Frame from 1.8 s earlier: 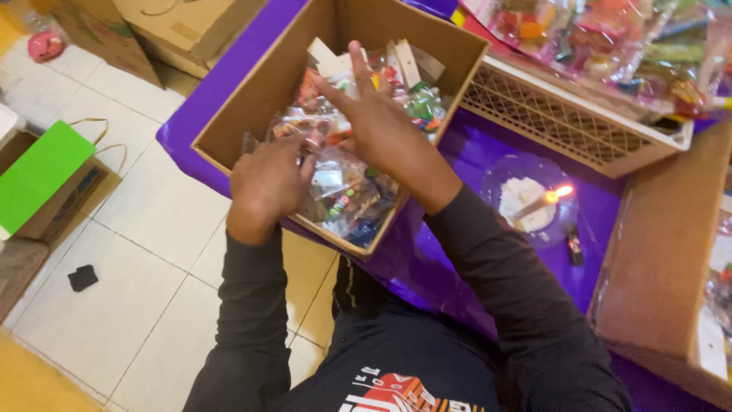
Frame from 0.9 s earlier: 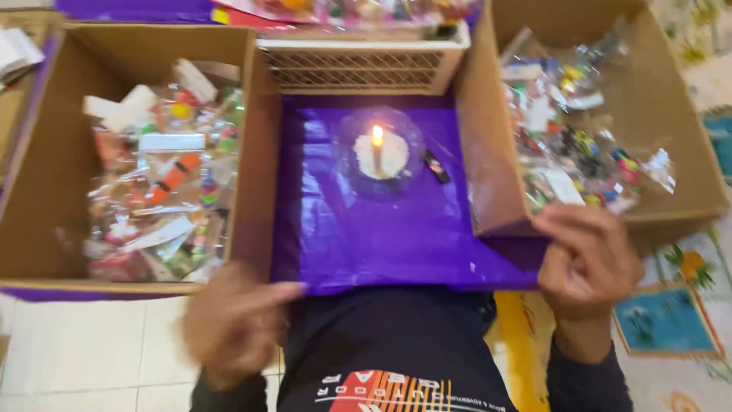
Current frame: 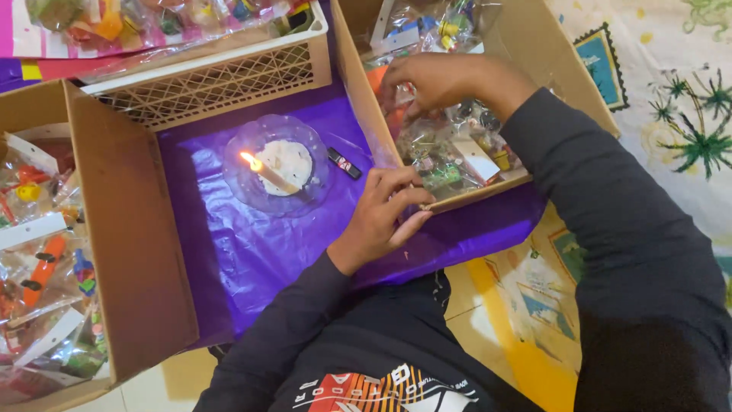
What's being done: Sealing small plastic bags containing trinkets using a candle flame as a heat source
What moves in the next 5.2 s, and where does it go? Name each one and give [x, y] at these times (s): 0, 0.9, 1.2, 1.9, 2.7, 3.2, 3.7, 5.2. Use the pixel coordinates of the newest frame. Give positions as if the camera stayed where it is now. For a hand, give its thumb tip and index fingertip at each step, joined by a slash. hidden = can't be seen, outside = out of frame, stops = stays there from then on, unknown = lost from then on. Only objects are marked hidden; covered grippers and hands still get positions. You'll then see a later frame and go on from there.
clear plastic bag with orange, pink and yellow toy: [397, 103] [403, 82] [387, 101] [321, 180] [300, 195] [311, 169] [282, 224] hidden
left hand: [429, 209]/[430, 198] [431, 210]/[434, 195] [372, 170]/[355, 127] [303, 201]/[303, 169] [303, 209]/[300, 182] [276, 207]/[254, 169] [223, 214]/[220, 193] [201, 266]/[193, 249]
right hand: [413, 120]/[391, 109] [417, 61]/[415, 64] unknown

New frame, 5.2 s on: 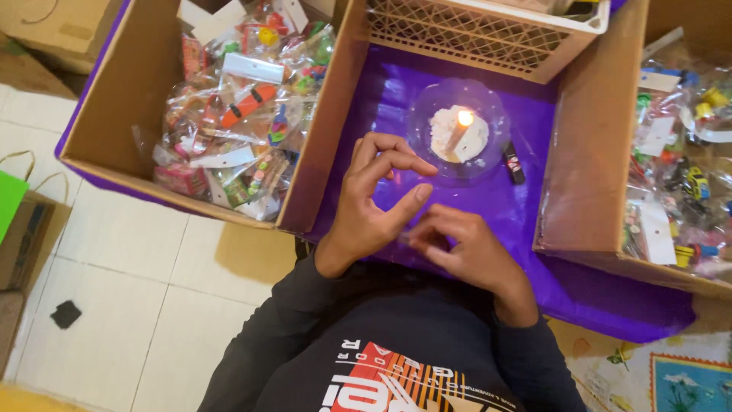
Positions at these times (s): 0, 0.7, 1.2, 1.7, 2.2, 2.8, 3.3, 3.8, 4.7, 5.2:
clear plastic bag with orange, pink and yellow toy: hidden [409, 259] [429, 220] [446, 213] [418, 243] [422, 253] [432, 241] [436, 238] stops
left hand: [432, 190]/[434, 172] [448, 206]/[447, 183] [460, 268]/[463, 180] [434, 243]/[466, 183] [415, 232]/[433, 182] [418, 237]/[432, 191] [430, 216]/[437, 195] [432, 216]/[438, 215] [434, 215]/[431, 215] [430, 216]/[428, 214]
right hand: [417, 239]/[417, 233] [425, 232]/[426, 225] [462, 202]/[463, 195] [445, 217]/[436, 203] [465, 231]/[448, 227] [446, 221]/[446, 215] [460, 217]/[467, 209] [459, 222]/[452, 211] [480, 225]/[455, 214] [492, 231]/[469, 220]

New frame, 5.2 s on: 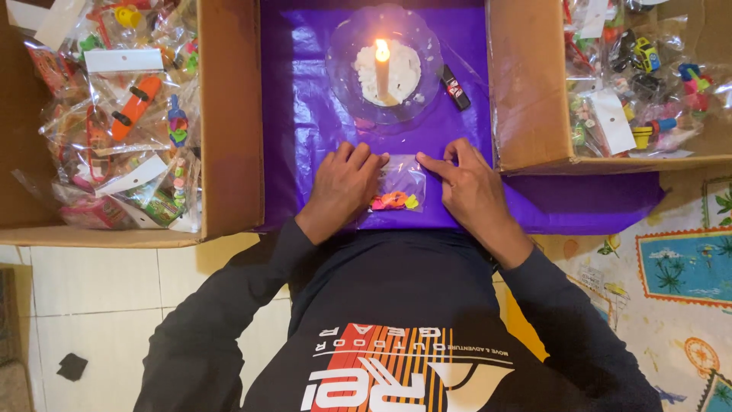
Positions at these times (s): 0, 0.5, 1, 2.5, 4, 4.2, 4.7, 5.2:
left hand: [378, 170]/[376, 169] [371, 176]/[383, 165] [369, 177]/[386, 161] [366, 181]/[383, 158] [371, 159]/[371, 163] [370, 161]/[368, 167] [368, 166]/[369, 170] [370, 172]/[370, 174]
right hand: [446, 168]/[421, 163] [428, 175]/[397, 162] [449, 174]/[417, 158] [428, 171]/[407, 161] [415, 161]/[406, 158] [416, 168]/[407, 166] [417, 171]/[410, 173] [415, 174]/[409, 173]

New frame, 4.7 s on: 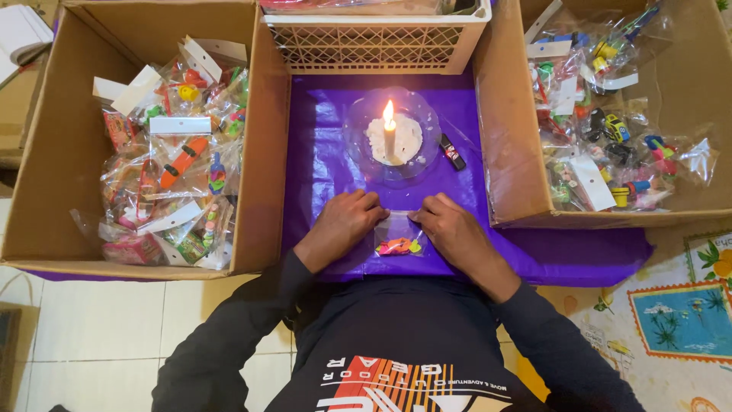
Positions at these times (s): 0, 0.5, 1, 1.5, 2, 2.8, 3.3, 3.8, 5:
left hand: [377, 215]/[378, 219] [378, 220]/[379, 222] [380, 224]/[382, 221] [378, 226]/[387, 216] [379, 224]/[386, 216] [377, 230]/[387, 217] [388, 220]/[386, 218] [387, 214]/[385, 210] [379, 223]/[377, 228]
right hand: [420, 221]/[415, 222] [418, 223]/[414, 223] [422, 230]/[409, 222] [427, 229]/[400, 215] [449, 229]/[415, 215] [442, 235]/[418, 218] [413, 213]/[420, 213] [415, 216]/[414, 211] [423, 227]/[414, 228]

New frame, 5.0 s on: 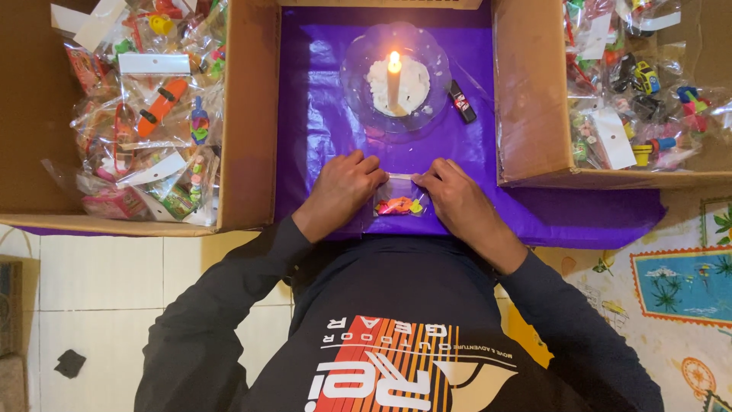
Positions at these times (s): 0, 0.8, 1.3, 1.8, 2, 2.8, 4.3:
clear plastic bag with orange, pink and yellow toy: [400, 199] [400, 199] [403, 199] [399, 201] [401, 198] [401, 199] [390, 170]
left hand: [380, 180]/[377, 185] [382, 202]/[395, 178] [380, 197]/[390, 181] [382, 197]/[390, 182] [379, 194]/[391, 179] [373, 196]/[386, 179] [387, 154]/[387, 151]
right hand: [428, 185]/[418, 185] [425, 196]/[404, 178] [440, 191]/[409, 181] [423, 194]/[398, 179] [431, 190]/[402, 176] [451, 192]/[419, 180] [415, 163]/[419, 157]

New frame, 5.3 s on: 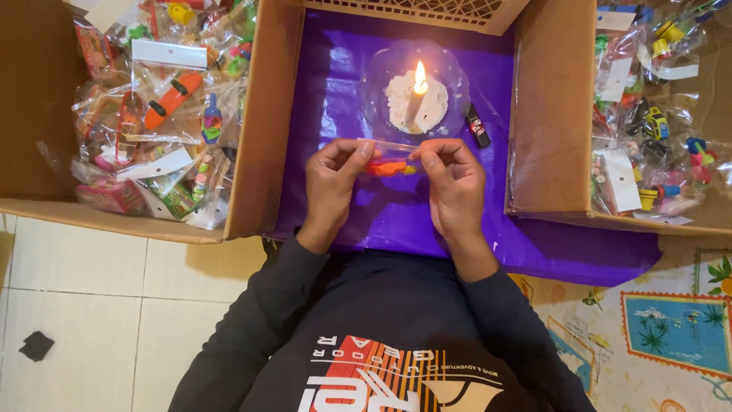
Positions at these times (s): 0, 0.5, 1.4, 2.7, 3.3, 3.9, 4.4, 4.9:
clear plastic bag with orange, pink and yellow toy: [391, 162] [390, 150] [378, 128] [415, 120] [403, 120] [435, 130] [423, 128] [436, 131]
left hand: [371, 145]/[372, 142] [368, 125]/[368, 130] [350, 99]/[350, 116] [392, 87]/[392, 101] [378, 86]/[380, 100] [421, 91]/[416, 101] [400, 94]/[396, 99] [421, 91]/[417, 99]
right hand: [425, 152]/[427, 151] [430, 132]/[432, 134] [413, 101]/[422, 113] [455, 100]/[462, 113] [443, 99]/[448, 110] [478, 112]/[482, 125] [462, 114]/[465, 122] [480, 120]/[483, 130]

